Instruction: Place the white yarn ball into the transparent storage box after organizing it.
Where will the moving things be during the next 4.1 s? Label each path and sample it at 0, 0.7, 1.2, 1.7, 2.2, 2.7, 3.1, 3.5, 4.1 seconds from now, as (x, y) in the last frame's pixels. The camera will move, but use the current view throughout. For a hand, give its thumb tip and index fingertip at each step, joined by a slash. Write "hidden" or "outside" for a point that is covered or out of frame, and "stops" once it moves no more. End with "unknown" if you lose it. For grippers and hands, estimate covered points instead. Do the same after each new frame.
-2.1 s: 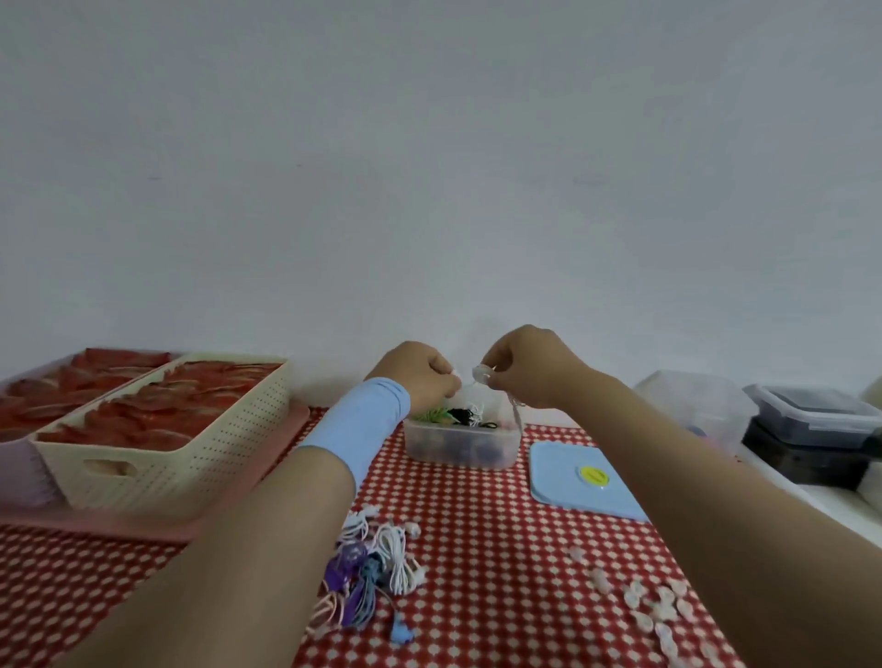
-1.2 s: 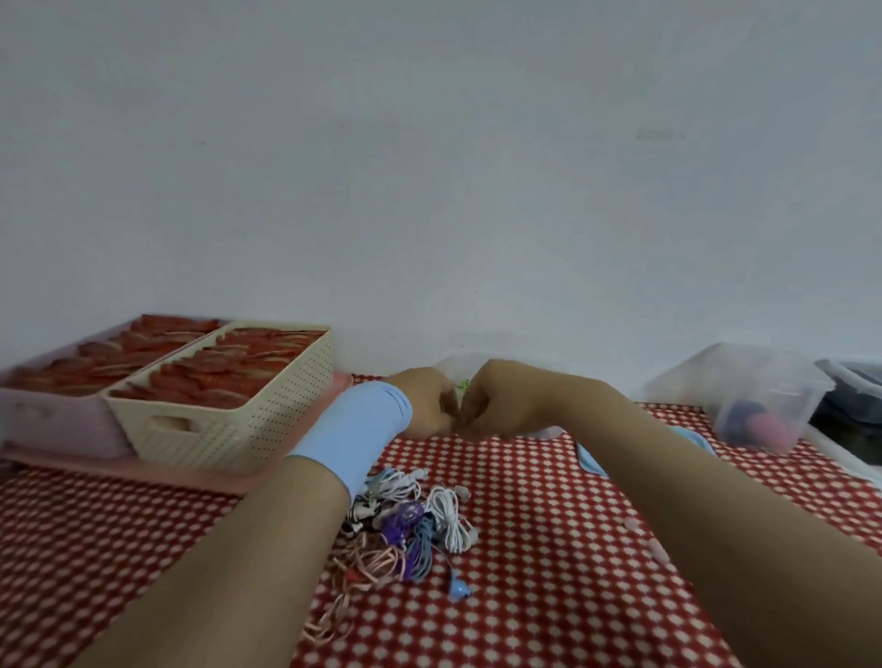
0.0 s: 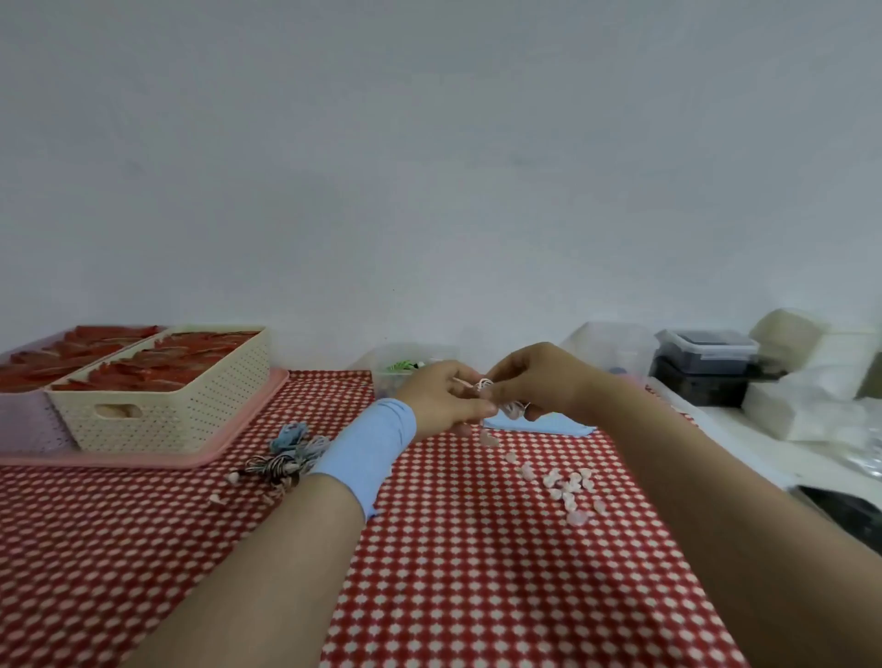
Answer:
white coiled earphones (second bundle): (506, 404) (432, 484) (438, 486) stops
left hand: (494, 411)/(485, 388) (469, 439)/(471, 444) (478, 416)/(484, 428) (469, 421)/(478, 421) (477, 420)/(487, 431) (479, 425)/(487, 439) (476, 423)/(482, 423) (476, 425)/(478, 421) (479, 430)/(483, 427)
right hand: (479, 389)/(486, 390) (549, 481)/(536, 470) (497, 420)/(491, 429) (492, 420)/(484, 429) (490, 415)/(473, 421) (486, 422)/(471, 425) (489, 424)/(479, 423) (482, 430)/(480, 424) (490, 425)/(475, 428)

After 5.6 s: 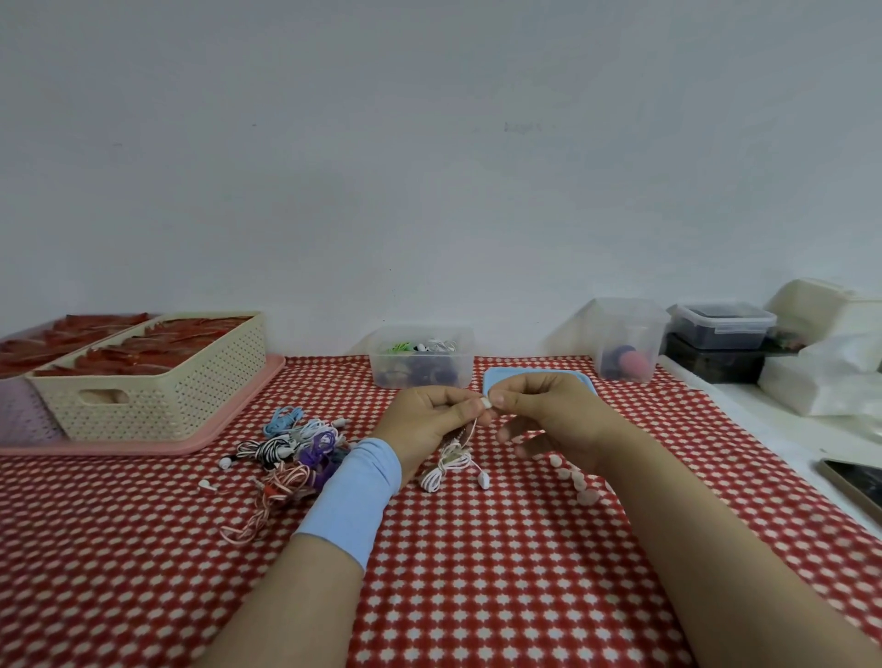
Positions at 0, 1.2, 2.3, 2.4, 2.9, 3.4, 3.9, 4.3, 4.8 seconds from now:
white coiled earphones (second bundle): (448, 466) (438, 468) (436, 464) (438, 459) (470, 456) (463, 460) (472, 470) (468, 461) (470, 460)
left hand: (482, 404)/(487, 404) (465, 426)/(470, 411) (459, 405)/(464, 394) (454, 396)/(462, 391) (468, 390)/(479, 391) (473, 392)/(486, 404) (475, 404)/(488, 411) (473, 398)/(482, 398) (476, 401)/(478, 394)
right hand: (490, 399)/(484, 405) (509, 444)/(509, 445) (493, 466)/(484, 456) (493, 459)/(486, 453) (487, 391)/(471, 391) (488, 395)/(471, 396) (483, 406)/(472, 403) (486, 396)/(478, 395) (481, 399)/(479, 395)

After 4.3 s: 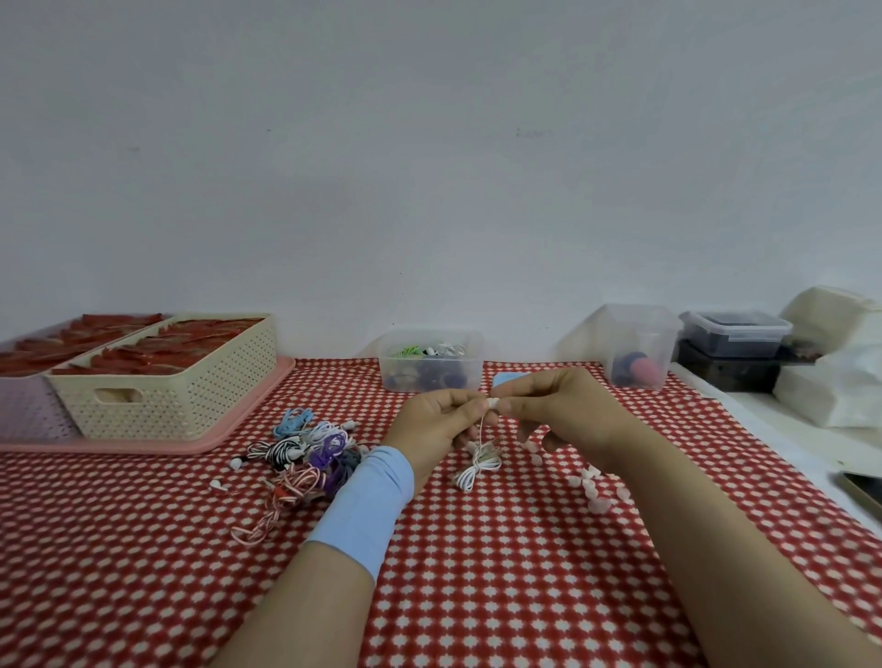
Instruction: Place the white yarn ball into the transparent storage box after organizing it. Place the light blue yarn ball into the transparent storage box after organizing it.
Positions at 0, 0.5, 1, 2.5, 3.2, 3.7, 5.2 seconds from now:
white coiled earphones (second bundle): (478, 466) (481, 465) (482, 464) (458, 468) (444, 325) (448, 349) (448, 349)
light blue coiled earphones: (292, 423) (292, 423) (292, 423) (292, 423) hidden hidden (295, 357)
left hand: (484, 402)/(493, 402) (487, 405)/(489, 398) (489, 400)/(490, 396) (439, 427)/(434, 420) (406, 306)/(413, 299) (411, 342)/(421, 332) (289, 337)/(284, 359)
right hand: (497, 401)/(489, 400) (493, 404)/(491, 400) (502, 389)/(489, 389) (456, 456)/(465, 449) (452, 301)/(449, 299) (447, 331)/(441, 330) (308, 364)/(298, 343)

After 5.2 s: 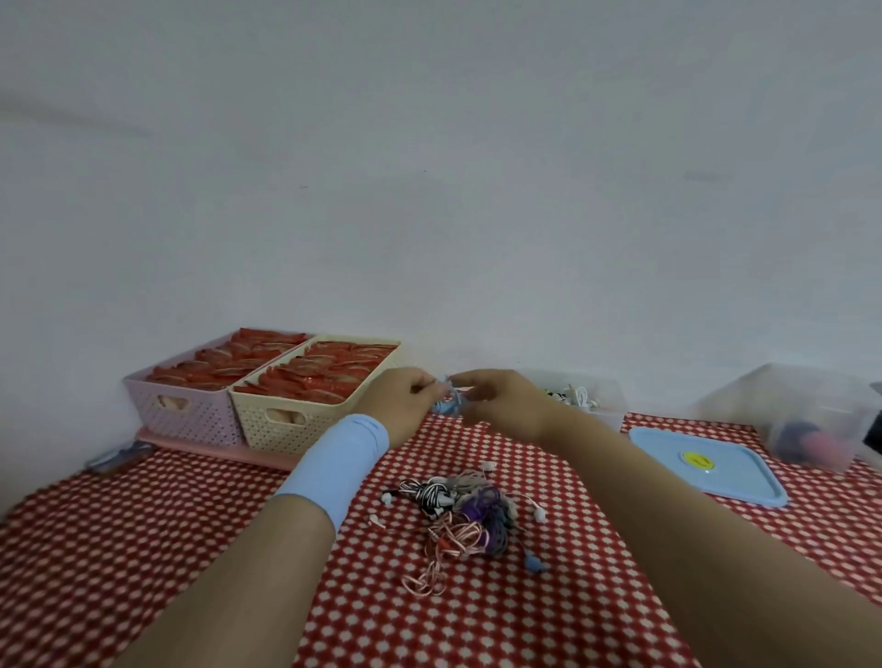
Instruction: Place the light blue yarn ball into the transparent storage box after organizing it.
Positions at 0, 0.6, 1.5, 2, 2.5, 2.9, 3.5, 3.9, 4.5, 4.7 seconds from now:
light blue coiled earphones: (448, 401) (640, 486) (620, 506) (665, 538) (632, 530) (608, 525) (603, 524) (600, 524) (606, 525) (608, 525)
left hand: (445, 381)/(440, 404) (659, 467)/(654, 456) (766, 572)/(747, 562) (699, 507)/(703, 506) (692, 525)/(697, 509) (664, 491)/(666, 470) (633, 491)/(651, 490) (638, 482)/(642, 471) (628, 513)/(627, 511) (643, 473)/(646, 471)
right hand: (460, 409)/(446, 385) (677, 492)/(666, 484) (783, 574)/(755, 561) (717, 498)/(696, 480) (745, 561)/(729, 557) (718, 497)/(703, 496) (692, 532)/(700, 524) (676, 486)/(678, 489) (668, 476)/(658, 484) (670, 477)/(660, 483)

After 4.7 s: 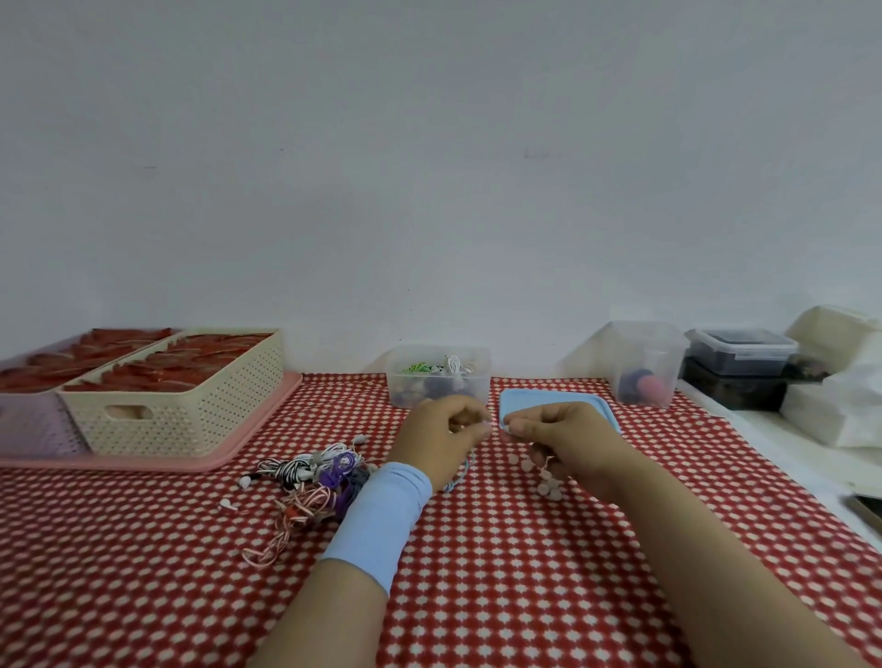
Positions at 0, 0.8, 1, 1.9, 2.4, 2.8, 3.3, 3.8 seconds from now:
light blue coiled earphones: (456, 472) (501, 478) stops
left hand: (488, 422)/(492, 419) (491, 416)/(506, 416) (491, 415)/(507, 415) (497, 428)/(508, 434) (504, 431)/(513, 437) (495, 417)/(507, 427) stops
right hand: (512, 422)/(505, 429) (507, 409)/(490, 417) (509, 410)/(492, 421) (513, 436)/(497, 438) (511, 436)/(500, 432) (511, 421)/(498, 419) (512, 431)/(502, 429) (514, 424)/(501, 426)

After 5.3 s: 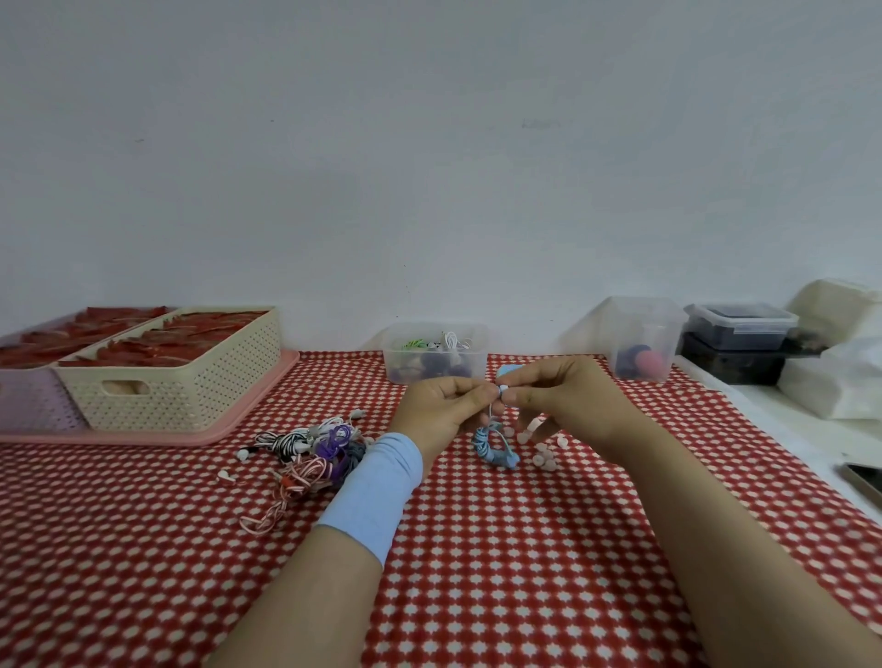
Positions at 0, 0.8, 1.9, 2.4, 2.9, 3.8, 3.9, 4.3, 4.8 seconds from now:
light blue coiled earphones: (493, 446) (490, 448) (483, 457) (479, 459) (472, 458) (479, 447) (483, 447) (485, 451) (488, 453)
small translucent ear tip: hidden hidden hidden (507, 415) (496, 422) (500, 395) stops
left hand: (494, 389)/(501, 392) (490, 389)/(499, 390) (481, 404)/(484, 386) (475, 418)/(473, 398) (461, 420)/(458, 410) (484, 399)/(490, 388) (489, 395)/(497, 384) (490, 393)/(498, 389) (494, 401)/(503, 398)
right hand: (505, 394)/(498, 388) (503, 388)/(495, 378) (527, 456)/(522, 447) (513, 419)/(509, 419) (501, 423)/(499, 428) (503, 391)/(495, 393) (506, 387)/(495, 389) (506, 393)/(491, 396) (508, 396)/(490, 398)

